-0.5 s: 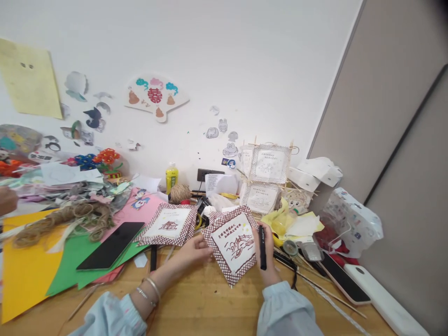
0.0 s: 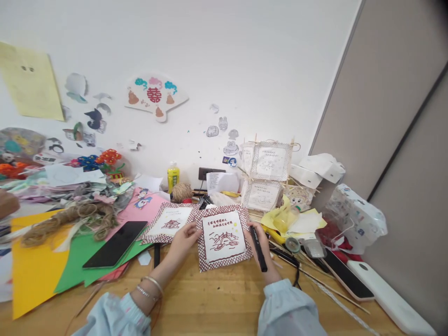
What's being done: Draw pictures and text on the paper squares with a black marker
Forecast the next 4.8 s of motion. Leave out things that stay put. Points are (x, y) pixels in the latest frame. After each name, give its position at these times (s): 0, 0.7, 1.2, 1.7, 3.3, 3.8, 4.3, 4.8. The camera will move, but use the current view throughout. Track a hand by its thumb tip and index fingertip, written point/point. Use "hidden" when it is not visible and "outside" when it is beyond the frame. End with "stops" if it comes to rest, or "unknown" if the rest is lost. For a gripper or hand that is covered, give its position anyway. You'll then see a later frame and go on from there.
checker-bordered paper square with boat drawing and yellow dots: (223, 237) (221, 239) (218, 238) (184, 216) (198, 239) (194, 239) (210, 260) (220, 270)
black marker: (258, 248) (255, 251) (253, 254) (252, 254) hidden hidden hidden (250, 227)
left hand: (204, 230)/(199, 228) (202, 230)/(200, 225) (205, 232)/(203, 231) (169, 213)/(169, 215) (187, 232)/(186, 229) (182, 234)/(185, 224) (208, 246)/(212, 230) (205, 250)/(206, 235)
right hand: (246, 230)/(248, 226) (244, 232)/(245, 226) (242, 232)/(244, 227) (258, 238)/(251, 228) unknown

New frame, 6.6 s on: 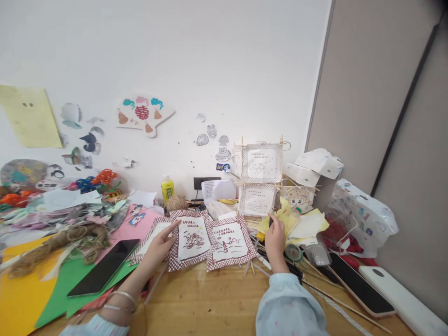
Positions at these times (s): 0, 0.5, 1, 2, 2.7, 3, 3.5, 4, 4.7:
checker-bordered paper square with boat drawing and yellow dots: (191, 239) (230, 230) (232, 240) (214, 224) (232, 242) stops
black marker: (271, 222) (273, 223) (272, 223) (271, 223) (271, 223) (271, 226) (269, 226) (262, 236) (261, 236)
left hand: (183, 233)/(182, 220) (214, 229)/(218, 215) (232, 264)/(235, 240) (199, 229)/(206, 230) (228, 263)/(233, 252) (195, 246)/(191, 231) (167, 237)/(169, 233) (174, 255)/(177, 238) (173, 244)/(173, 238)

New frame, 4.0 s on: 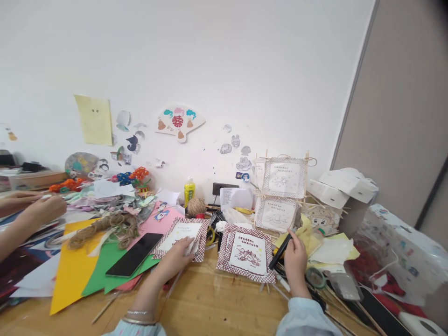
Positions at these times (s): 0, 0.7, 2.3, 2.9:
checker-bordered paper square with pavilion drawing: (181, 238) (182, 236) (240, 309) (255, 312)
black marker: (280, 251) (279, 251) (309, 254) (289, 276)
left hand: (192, 254)/(195, 238) (192, 243)/(192, 237) outside/(245, 333) outside
right hand: (291, 240)/(285, 231) (290, 240)/(284, 231) (292, 234)/(293, 229) (255, 266)/(254, 269)

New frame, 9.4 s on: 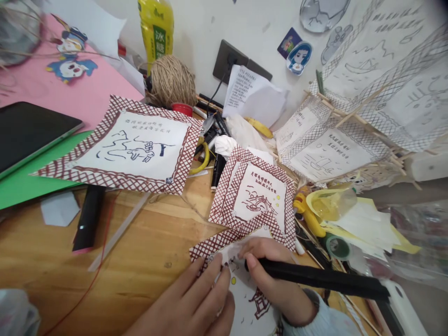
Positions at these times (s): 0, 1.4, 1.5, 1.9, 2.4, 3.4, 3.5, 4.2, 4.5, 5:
black marker: (315, 277) (312, 280) (313, 280) (312, 279) (314, 281) (318, 288) (318, 288) (317, 282) (315, 281) (315, 279)
left hand: outside/(230, 297) (211, 319)/(234, 278) (211, 318)/(234, 278) (209, 311)/(234, 277) (210, 314)/(235, 279) (208, 309)/(233, 279) (208, 308)/(233, 279) (217, 325)/(233, 280) (217, 322)/(234, 279) outside/(232, 281)

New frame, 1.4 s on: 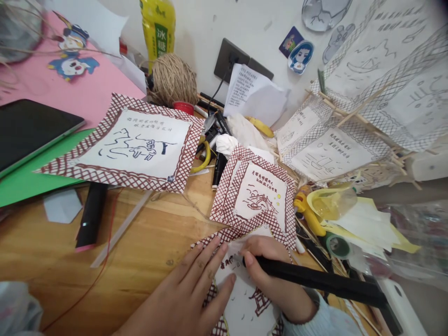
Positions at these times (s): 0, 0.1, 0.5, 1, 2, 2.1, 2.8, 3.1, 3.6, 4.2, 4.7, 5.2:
left hand: (212, 316)/(235, 276) (212, 315)/(234, 276) (210, 308)/(235, 275) (211, 311)/(236, 276) (209, 306)/(234, 277) (209, 305)/(234, 277) (218, 322)/(233, 278) (218, 319)/(235, 277) outside/(233, 279) outside/(233, 274) outside/(235, 277) outside/(233, 275)
right hand: (246, 248)/(245, 266) (247, 248)/(246, 268) (247, 249)/(246, 268) (247, 250)/(246, 268) (248, 248)/(246, 267) (248, 248)/(246, 267) (251, 247)/(249, 265) (251, 250)/(250, 269) (250, 250)/(249, 267) (249, 251)/(248, 271) (238, 252)/(240, 275) (240, 251)/(245, 276)

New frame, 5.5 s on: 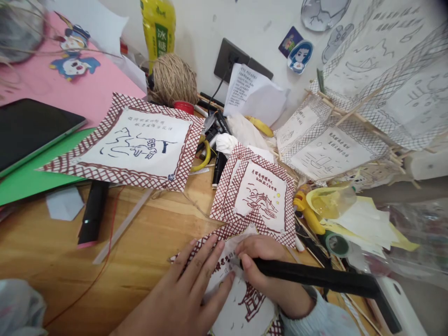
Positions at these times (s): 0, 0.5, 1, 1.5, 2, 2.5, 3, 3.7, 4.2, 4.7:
black marker: (307, 275) (307, 271) (310, 272) (310, 272) (309, 269) (311, 265) (311, 265) (310, 265) (318, 262) (309, 298)
left hand: outside/(234, 273) outside/(232, 275) outside/(233, 275) outside/(234, 274) outside/(233, 275) outside/(233, 274) outside/(234, 276) outside/(234, 276) outside/(237, 282) outside/(235, 277)
right hand: (240, 250)/(244, 273) (244, 247)/(244, 267) (246, 244)/(244, 261) (246, 247)/(244, 263) (246, 246)/(246, 265) (247, 243)/(246, 260) (247, 241)/(243, 257) (247, 242)/(246, 259) (255, 239)/(249, 257) (229, 275)/(233, 291)

